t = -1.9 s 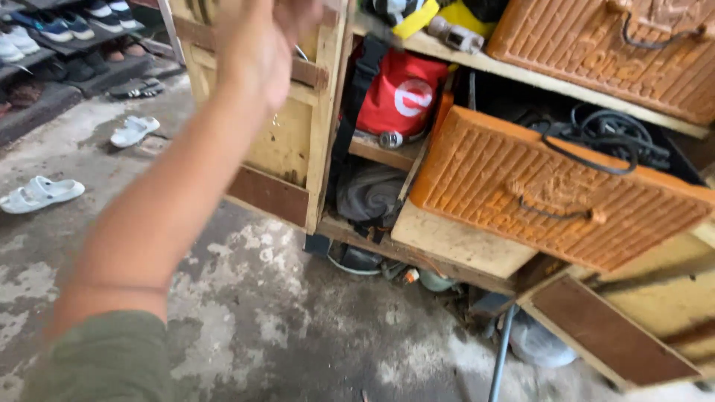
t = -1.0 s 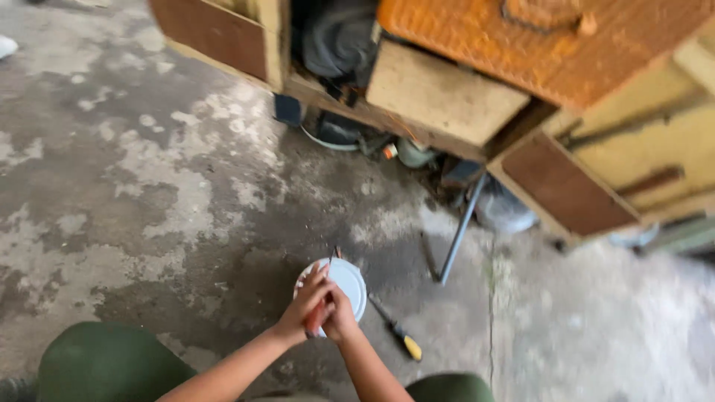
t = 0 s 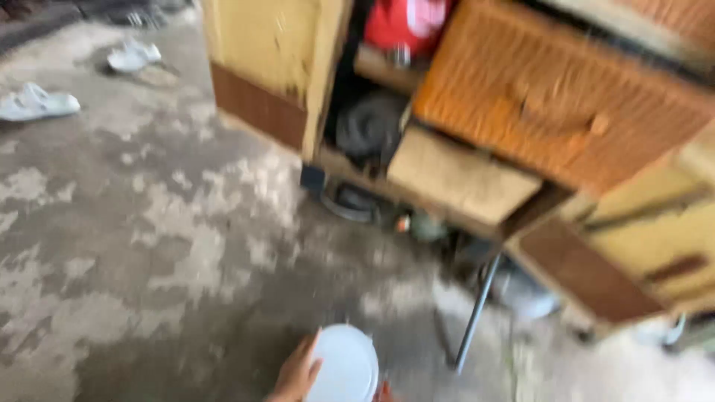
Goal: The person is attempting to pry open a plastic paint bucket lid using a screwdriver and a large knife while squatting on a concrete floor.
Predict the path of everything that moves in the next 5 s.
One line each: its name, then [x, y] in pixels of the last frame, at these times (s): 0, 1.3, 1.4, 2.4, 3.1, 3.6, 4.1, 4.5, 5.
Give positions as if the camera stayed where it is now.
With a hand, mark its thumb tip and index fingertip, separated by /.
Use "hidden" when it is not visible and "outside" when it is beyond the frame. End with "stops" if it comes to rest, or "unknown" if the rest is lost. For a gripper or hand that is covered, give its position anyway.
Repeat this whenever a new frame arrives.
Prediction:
black and white paint bucket with white lid: [342, 366] [360, 334] [363, 334] [363, 336] [360, 322] [361, 320] [370, 317] stops
red-handled screwdriver: hidden [418, 359] [414, 363] [397, 349] [391, 392] [391, 397] [387, 385] stops
left hand: [321, 356]/[316, 329] [354, 323]/[349, 293] [355, 323]/[351, 293] [356, 322]/[347, 298] [355, 318]/[356, 303] [367, 350]/[364, 340] [376, 329]/[362, 326] stops
right hand: [390, 387]/[385, 370] [432, 374]/[425, 358] [430, 377]/[420, 362] [405, 364]/[401, 347] outside/[403, 394] outside/[401, 398] outside/[397, 384] stops

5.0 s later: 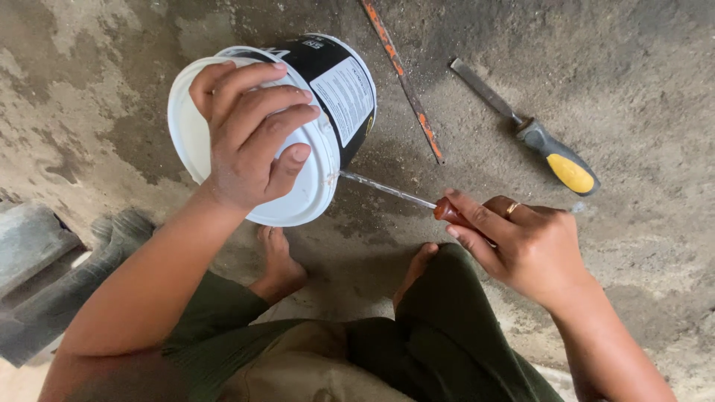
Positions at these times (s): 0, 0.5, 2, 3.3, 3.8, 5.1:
black and white paint bucket with white lid: [279, 125] [275, 122] [267, 122] [206, 137] [276, 124] [256, 129]
red-handled screwdriver: [419, 202] [412, 199] [412, 215] [305, 195] [348, 250] [394, 239]
left hand: [310, 149]/[312, 114] [272, 109]/[266, 67] [294, 110]/[287, 72] [325, 90]/[284, 37] [299, 80]/[292, 66] [263, 180]/[246, 80]
right hand: [450, 230]/[449, 195] [445, 225]/[444, 190] [443, 245]/[445, 207] [227, 280]/[262, 238] outside/[383, 389] [450, 304]/[410, 243]

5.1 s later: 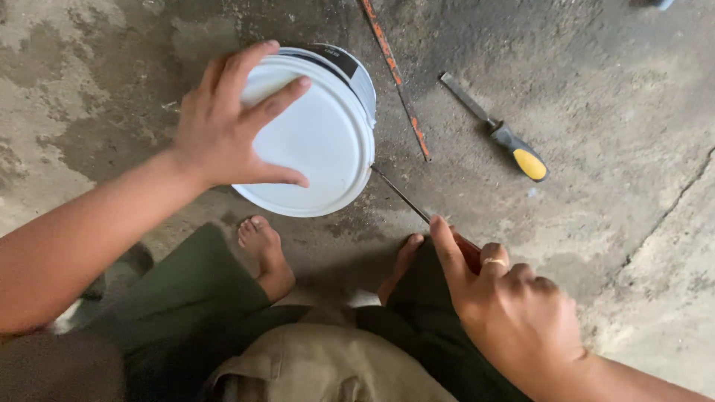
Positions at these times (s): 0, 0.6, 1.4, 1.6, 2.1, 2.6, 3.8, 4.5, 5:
black and white paint bucket with white lid: [304, 131] [304, 131] [334, 127] [337, 130] [345, 126] [347, 138] [379, 148] [347, 200] [256, 253]
red-handled screwdriver: [430, 221] [413, 231] [419, 222] [421, 226] [406, 226] [435, 182] [420, 171] [461, 154] hidden
left hand: [301, 179]/[307, 85] [297, 188]/[278, 80] [304, 186]/[290, 83] [303, 186]/[292, 82] [301, 192]/[283, 78] [351, 203]/[358, 183] [382, 210]/[364, 188] [382, 211]/[368, 191] [282, 191]/[256, 158]
right hand: [485, 268]/[446, 222] [435, 255]/[429, 231] [471, 247]/[440, 206] [457, 244]/[445, 209] [452, 227]/[423, 229] [482, 197]/[445, 187] [446, 203]/[437, 175] [461, 198]/[473, 160] outside

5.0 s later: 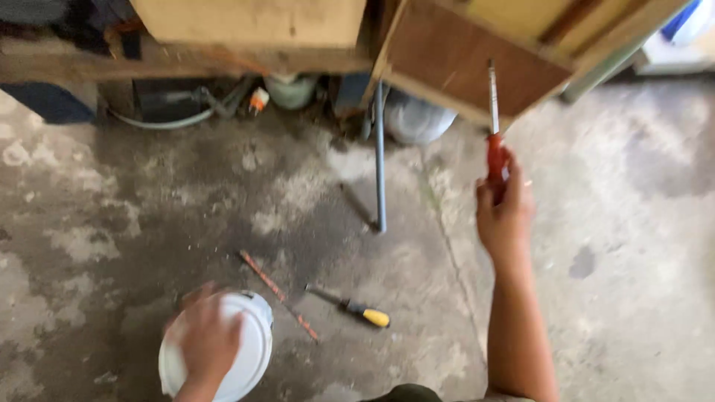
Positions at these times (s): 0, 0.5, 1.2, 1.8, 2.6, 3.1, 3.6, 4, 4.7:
black and white paint bucket with white lid: [227, 346] [225, 305] stops
red-handled screwdriver: [495, 134] outside outside outside stops
drawer with plain plywood front: [251, 20] [251, 20] [251, 20] [251, 20] outside outside [268, 59] [208, 66] [208, 66]
left hand: [243, 319]/[223, 298] [239, 291]/[217, 277] [248, 284]/[227, 272] [244, 277]/[221, 264] [258, 278]/[237, 264] [259, 273]/[239, 260] [264, 275]/[244, 261] [269, 277]/[246, 264] [269, 271]/[245, 259]
right hand: [482, 182]/[504, 150] outside outside outside outside outside [185, 56]/[199, 30] [205, 33]/[200, 10] outside

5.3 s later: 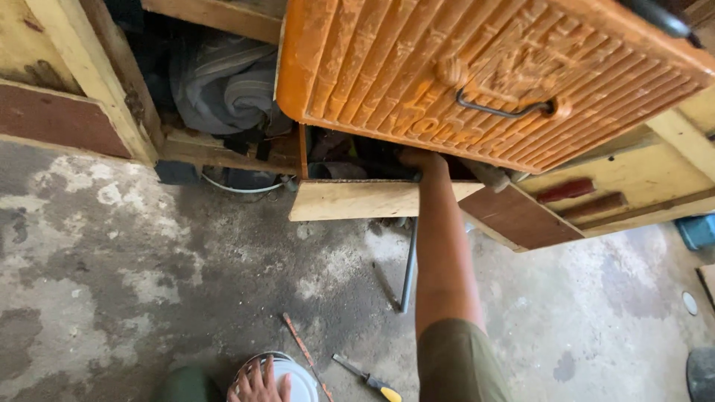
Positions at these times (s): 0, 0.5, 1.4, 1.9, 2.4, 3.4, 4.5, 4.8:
black and white paint bucket with white lid: [279, 381] [279, 381] [279, 381] [279, 381] [318, 392] [319, 384] [340, 391] [346, 359]
large knife with dark wooden handle: hidden hidden [482, 168] [444, 265] [384, 367] [408, 376] [429, 388] outside
left hand: [290, 373]/[269, 351] [292, 366]/[272, 346] [293, 362]/[276, 343] [292, 370]/[276, 349] [319, 354]/[295, 339] [272, 374]/[266, 391] [309, 362]/[293, 358] [321, 320]/[311, 320]
right hand: [403, 148]/[407, 126] [408, 134]/[412, 118] [487, 140]/[468, 147] [440, 362]/[433, 314] outside [420, 392]/[417, 387] [442, 401]/[428, 367] outside/[441, 393]

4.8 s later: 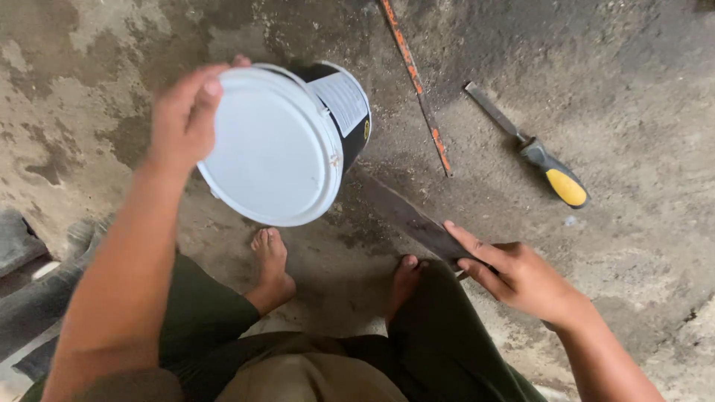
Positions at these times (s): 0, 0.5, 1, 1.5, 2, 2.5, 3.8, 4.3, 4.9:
black and white paint bucket with white lid: [281, 143] [280, 131] [284, 133] [274, 134] [287, 117] [285, 115] [279, 105] [268, 92] [287, 96]
large knife with dark wooden handle: [441, 240] [431, 238] [453, 235] [434, 242] [420, 198] [422, 183] [407, 178] [410, 146] [480, 190]
left hand: [214, 81]/[229, 69] [240, 64]/[257, 51] [245, 68]/[264, 56] [220, 71]/[239, 58] [210, 70]/[224, 56] [202, 69]/[211, 52] [196, 61]/[208, 39] [179, 43]/[194, 33] [198, 46]/[207, 23]
right hand: [461, 268]/[447, 222] [457, 268]/[433, 219] [527, 274]/[465, 226] [469, 278]/[421, 225] [452, 246]/[421, 198] [463, 225]/[428, 183] [421, 214]/[415, 175] [463, 187]/[418, 147] [483, 223]/[478, 174]

